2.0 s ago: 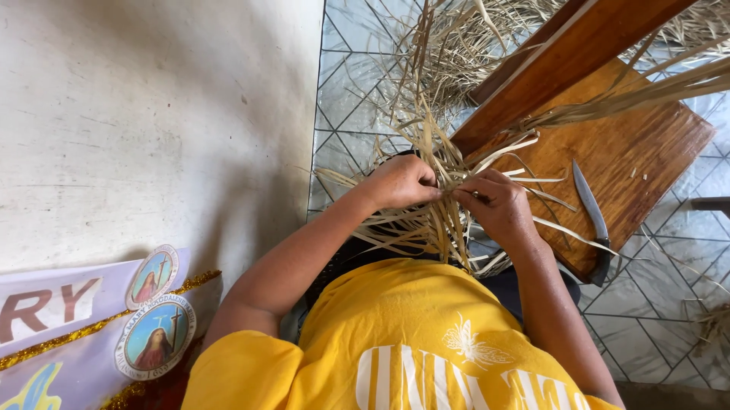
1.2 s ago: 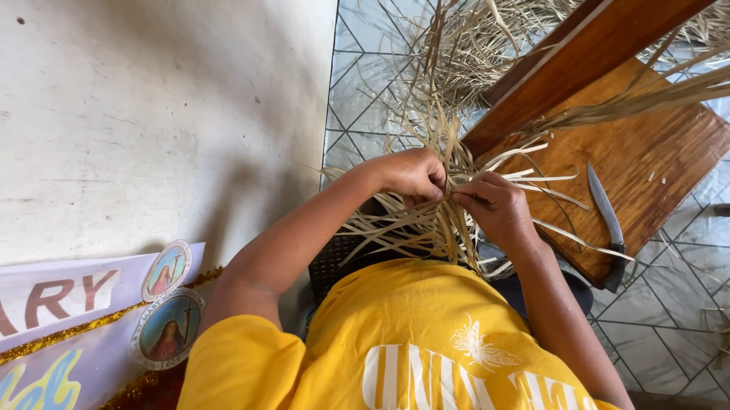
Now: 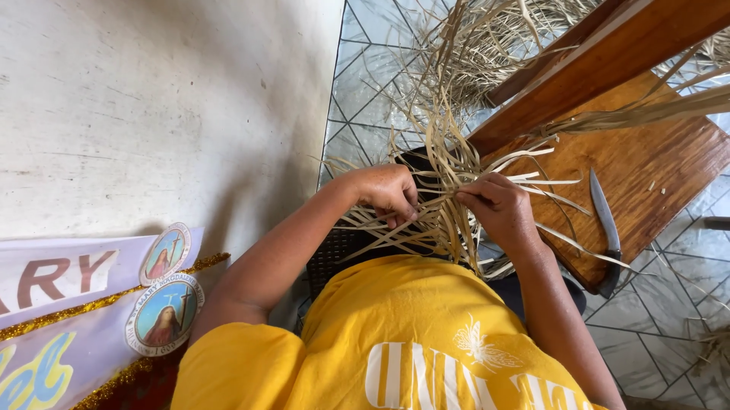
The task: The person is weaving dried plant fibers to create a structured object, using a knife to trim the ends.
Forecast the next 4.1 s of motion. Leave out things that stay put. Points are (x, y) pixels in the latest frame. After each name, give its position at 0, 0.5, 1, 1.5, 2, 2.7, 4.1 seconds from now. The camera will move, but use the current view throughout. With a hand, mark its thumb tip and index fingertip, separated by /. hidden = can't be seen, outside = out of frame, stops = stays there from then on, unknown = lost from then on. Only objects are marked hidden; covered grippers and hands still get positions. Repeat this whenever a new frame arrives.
left hand: (412, 218)/(415, 215) (411, 219)/(415, 216) (411, 219)/(414, 216) (411, 217)/(415, 213) (417, 207)/(416, 205) (435, 200)/(441, 200) (436, 205)/(433, 217)

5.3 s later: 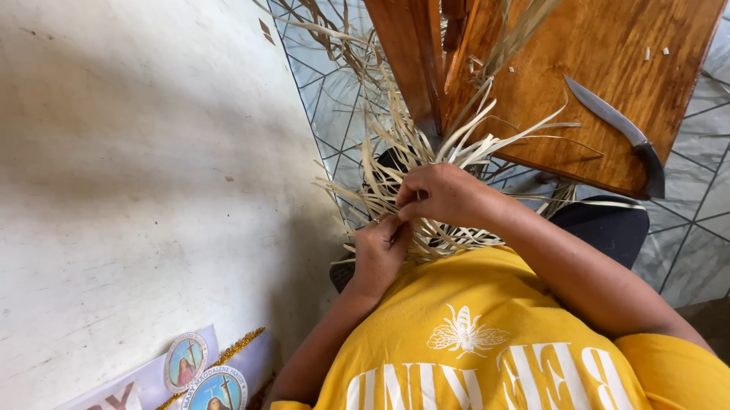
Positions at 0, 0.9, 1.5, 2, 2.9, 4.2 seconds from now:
left hand: (409, 218)/(409, 224) (398, 211)/(405, 211) (406, 217)/(406, 211) (398, 208)/(399, 227) (397, 210)/(403, 217) (396, 208)/(398, 210)
right hand: (400, 214)/(403, 207) (421, 215)/(419, 211) (418, 211)/(419, 217) (414, 200)/(419, 185) (415, 231)/(414, 225) (413, 202)/(418, 190)

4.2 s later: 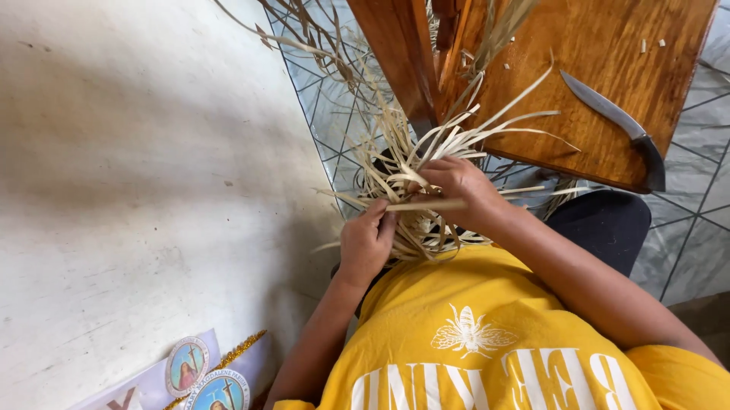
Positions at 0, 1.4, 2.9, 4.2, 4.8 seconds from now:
left hand: (393, 205)/(396, 207) (401, 203)/(397, 221) (409, 209)/(400, 211) (389, 191)/(386, 184) (389, 179)/(392, 203)
right hand: (410, 198)/(416, 187) (390, 191)/(396, 189) (422, 185)/(425, 175) (652, 105)/(637, 104) (421, 216)/(424, 210)

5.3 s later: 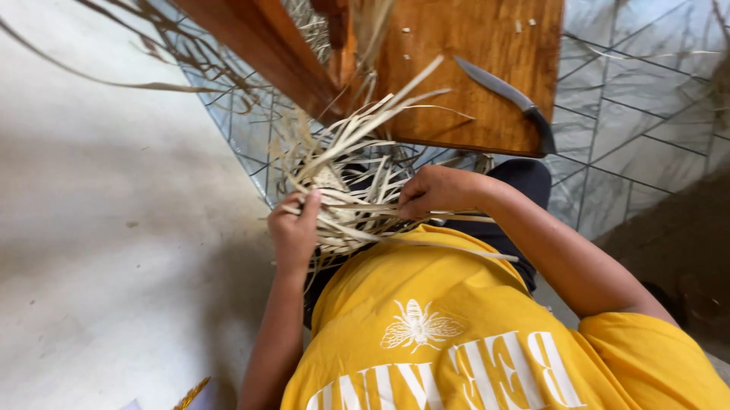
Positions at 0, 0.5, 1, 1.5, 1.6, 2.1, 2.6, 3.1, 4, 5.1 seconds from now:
woven dried fiber piece with loose strands: (334, 191) (330, 192) (334, 197) (339, 192) (338, 192) (337, 191) (338, 194) (346, 196) stops
left hand: (312, 190)/(320, 214) (313, 192)/(312, 202) (316, 195)/(313, 212) (327, 190)/(324, 212) (323, 188)/(322, 209) (321, 191)/(326, 203) (323, 196)/(325, 207) (330, 199)/(333, 211) (342, 193)/(336, 205) (313, 190)/(299, 200)
right hand: (403, 214)/(403, 215) (458, 230)/(460, 236) (463, 243)/(464, 239) (471, 230)/(464, 231) (472, 231)/(466, 235) (476, 232)/(472, 235) (479, 230)/(475, 231) (478, 233)/(473, 234) (470, 258)/(467, 256) (474, 264)/(479, 263)

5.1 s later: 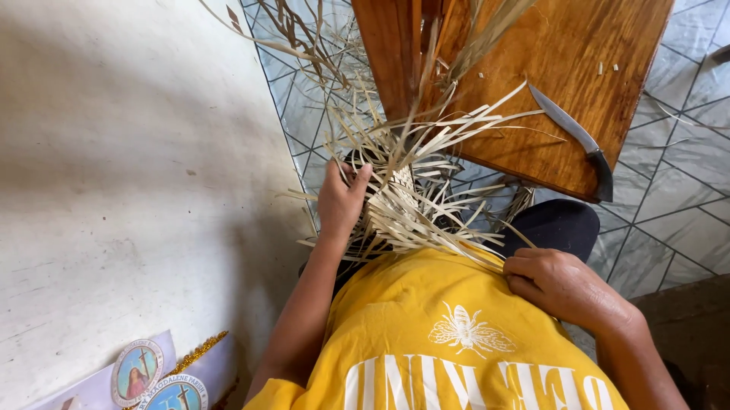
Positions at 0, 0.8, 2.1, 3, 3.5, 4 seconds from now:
woven dried fiber piece with loose strands: (397, 186) (411, 185) (409, 182) (394, 200) (388, 197) (385, 196)
left hand: (369, 171)/(350, 178) (426, 206)/(440, 184) (528, 255)/(540, 237) (338, 223)/(341, 210) (383, 187)/(367, 201) (378, 181)/(363, 201)
right hand: (512, 284)/(517, 284) (537, 241)/(534, 234) (652, 154)/(636, 159) (546, 189)/(547, 185) (505, 182)/(502, 175) (392, 252)/(402, 234)

